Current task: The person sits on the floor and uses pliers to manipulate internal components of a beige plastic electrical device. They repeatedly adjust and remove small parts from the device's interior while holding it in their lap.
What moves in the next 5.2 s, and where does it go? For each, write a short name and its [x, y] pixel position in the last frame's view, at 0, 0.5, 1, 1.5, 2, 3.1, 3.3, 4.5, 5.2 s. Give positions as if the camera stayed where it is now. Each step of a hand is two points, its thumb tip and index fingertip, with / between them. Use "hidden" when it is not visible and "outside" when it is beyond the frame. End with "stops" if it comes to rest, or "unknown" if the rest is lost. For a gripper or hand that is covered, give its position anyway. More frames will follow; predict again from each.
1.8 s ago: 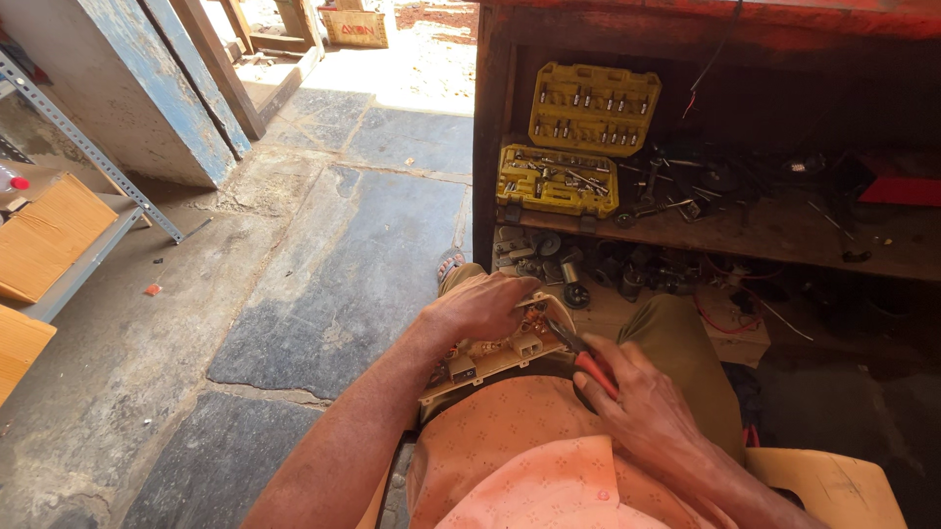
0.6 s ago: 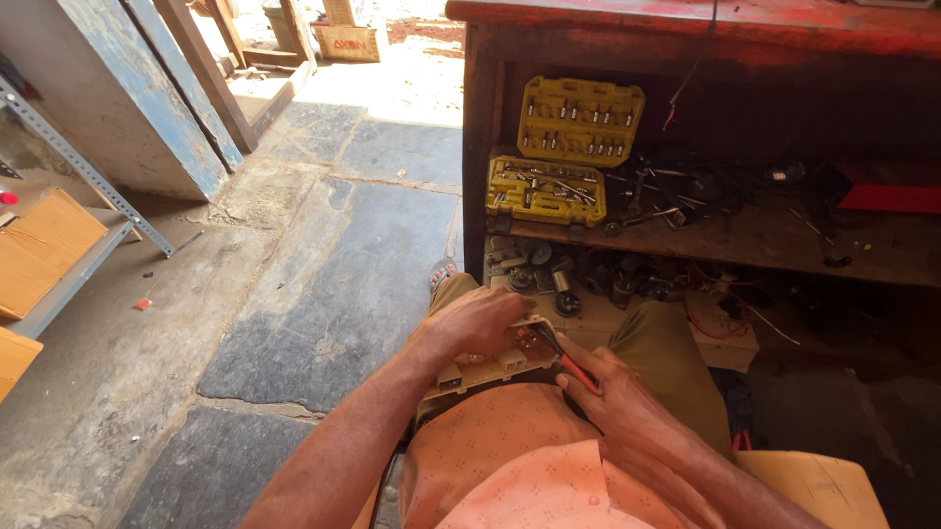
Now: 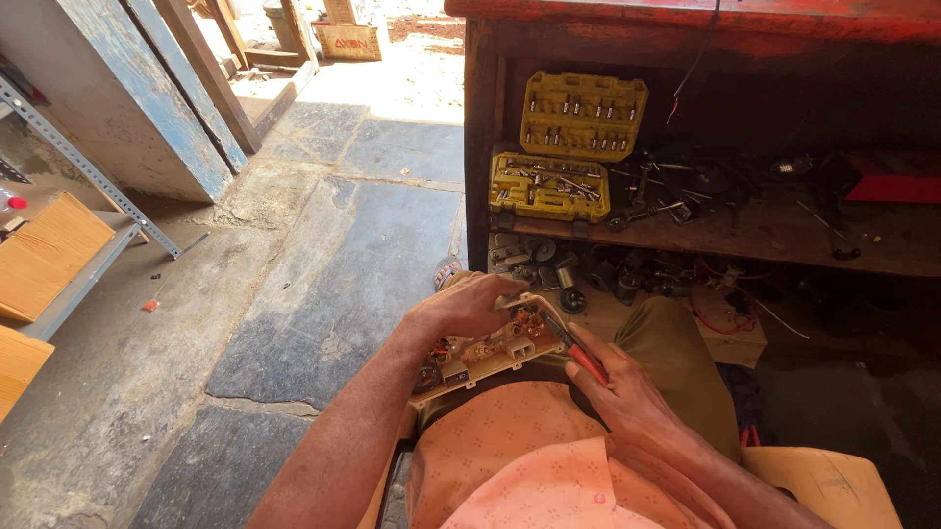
red-handled pliers: [579, 356] [578, 356] [572, 357] [572, 353] [577, 377] [568, 378] [568, 378] [576, 365] [586, 363]
left hand: [503, 314]/[526, 283] [505, 321]/[534, 288] [508, 319]/[527, 288] [512, 317]/[532, 288] [504, 325]/[538, 289] [503, 331]/[540, 287] [504, 332]/[538, 289] [510, 330]/[544, 285] [529, 331]/[551, 283]
right hand: [572, 369]/[572, 327] [567, 363]/[566, 325] [562, 367]/[560, 326] [556, 363]/[553, 319] [565, 377]/[570, 372] [576, 376]/[561, 392] [577, 377]/[561, 392] [585, 353]/[571, 377] [592, 345]/[585, 379]

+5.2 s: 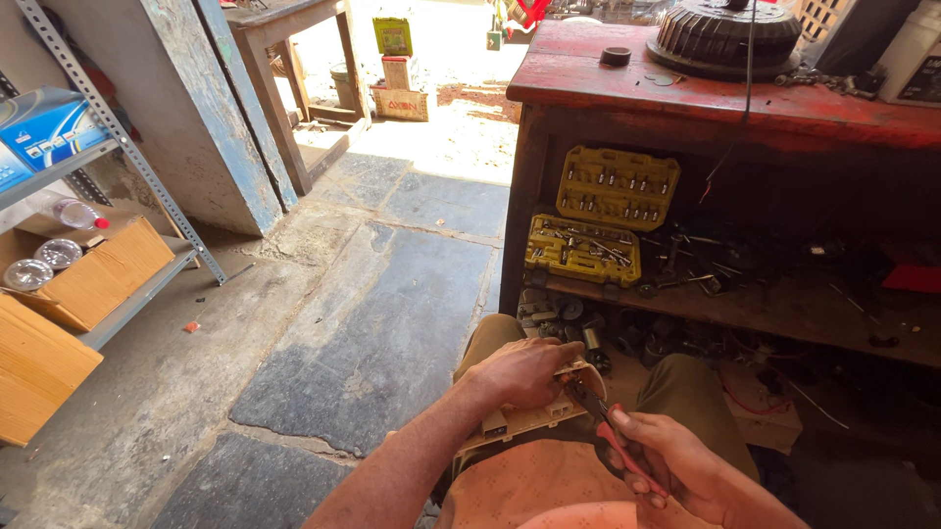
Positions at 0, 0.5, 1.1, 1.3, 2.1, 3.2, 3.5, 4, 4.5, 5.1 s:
right hand: [618, 409]/[610, 443] [612, 421]/[604, 449] [612, 424]/[594, 448] [609, 421]/[592, 447] [612, 418]/[595, 451] [594, 453]/[626, 468] [606, 445]/[619, 441] [618, 453]/[619, 421] [610, 436]/[596, 460] [607, 432]/[593, 459]

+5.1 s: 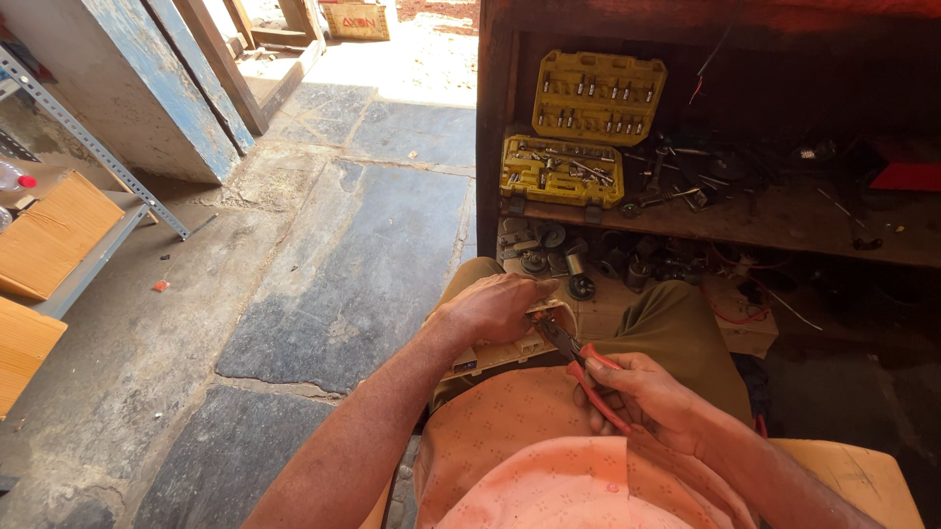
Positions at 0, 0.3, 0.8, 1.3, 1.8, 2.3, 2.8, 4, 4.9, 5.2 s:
right hand: [591, 356]/[578, 382] [580, 363]/[587, 391] [589, 371]/[602, 358] [590, 382]/[596, 397] [589, 355]/[578, 386] [589, 358]/[575, 386] [577, 371]/[601, 393] [589, 357]/[571, 384] [579, 368]/[601, 387] [585, 370]/[602, 363]

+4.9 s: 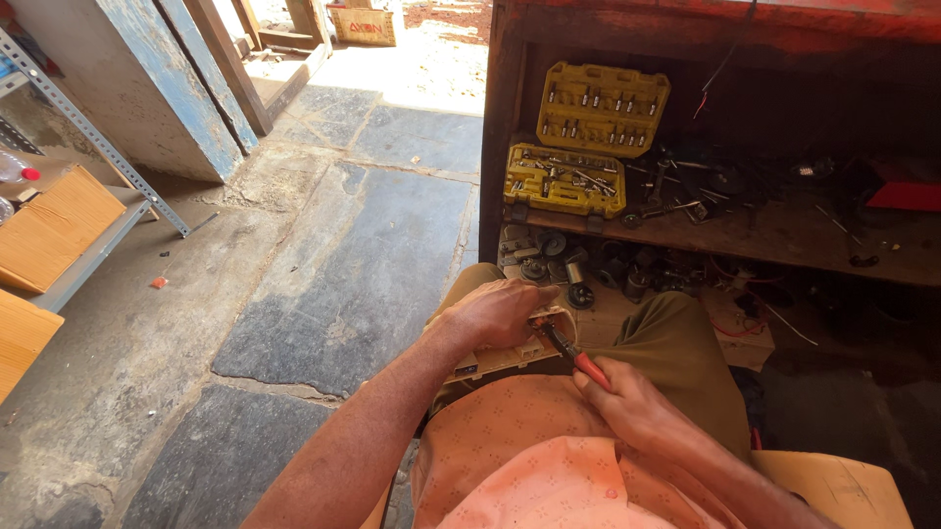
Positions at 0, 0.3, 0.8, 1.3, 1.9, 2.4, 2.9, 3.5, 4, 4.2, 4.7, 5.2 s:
right hand: [577, 376]/[598, 396] [584, 378]/[600, 372] [586, 389]/[596, 410] [583, 379]/[602, 380] [584, 373]/[566, 389] [585, 368]/[567, 386] [586, 358]/[568, 390] [587, 352]/[578, 388] [576, 380]/[606, 401] stops

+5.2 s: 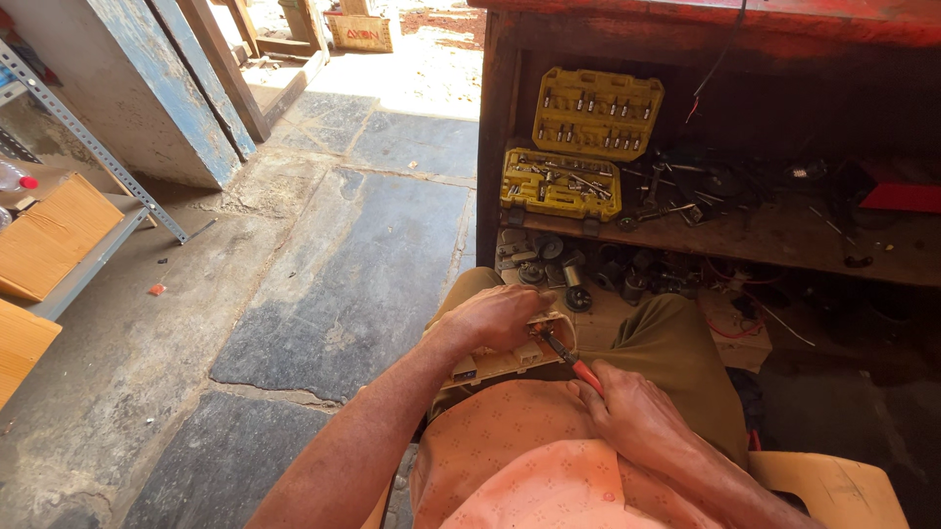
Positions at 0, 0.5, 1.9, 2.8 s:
right hand: [575, 386]/[604, 402] [577, 387]/[595, 382] [588, 368]/[572, 396] [577, 390]/[603, 406]

